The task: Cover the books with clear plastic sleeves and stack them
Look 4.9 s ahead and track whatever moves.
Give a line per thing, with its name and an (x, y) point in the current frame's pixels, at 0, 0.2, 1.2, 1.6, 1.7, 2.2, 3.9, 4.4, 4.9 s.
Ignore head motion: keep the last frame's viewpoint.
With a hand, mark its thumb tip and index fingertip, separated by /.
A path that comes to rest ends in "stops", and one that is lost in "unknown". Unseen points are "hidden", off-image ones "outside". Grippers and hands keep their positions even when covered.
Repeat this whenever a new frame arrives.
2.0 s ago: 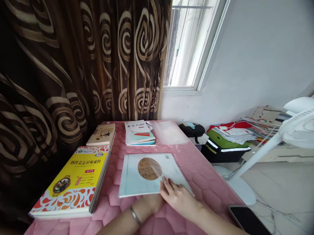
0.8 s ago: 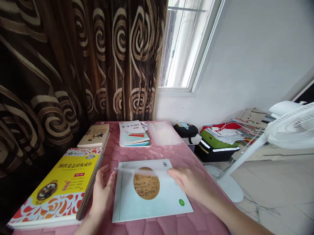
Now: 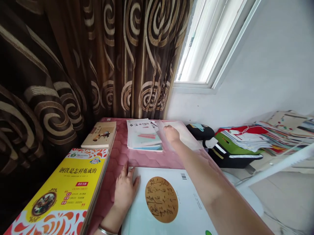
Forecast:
clear plastic book sleeve: (150, 148) (149, 147) (158, 154) (158, 154) (158, 154) (158, 154) hidden (159, 152) (157, 155)
left hand: (135, 177)/(134, 169) (135, 177)/(133, 169) (140, 193)/(146, 187) outside/(153, 221) outside/(154, 221) outside/(148, 231) unknown
right hand: (166, 130)/(163, 131) (165, 132)/(162, 132) (181, 213)/(173, 203) (182, 222)/(172, 204) (184, 230)/(172, 204) outside/(173, 223) (148, 189)/(145, 173) (147, 193)/(143, 176) (144, 195)/(140, 180)

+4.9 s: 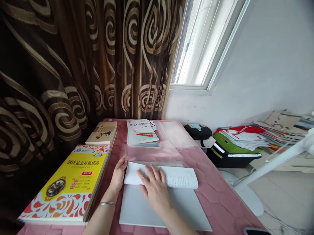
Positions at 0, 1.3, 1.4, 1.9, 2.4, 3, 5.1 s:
right hand: (141, 183)/(137, 171) (180, 161)/(183, 155) (180, 161)/(183, 155) (182, 161)/(184, 156) (181, 164)/(182, 159) (182, 164)/(182, 158) (184, 162)/(183, 158)

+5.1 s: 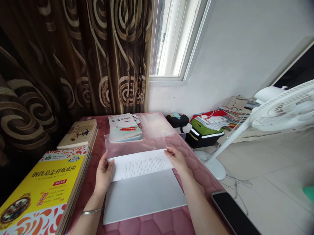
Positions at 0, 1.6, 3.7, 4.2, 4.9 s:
left hand: (114, 160)/(109, 151) (114, 159)/(109, 151) (114, 158)/(110, 160) stops

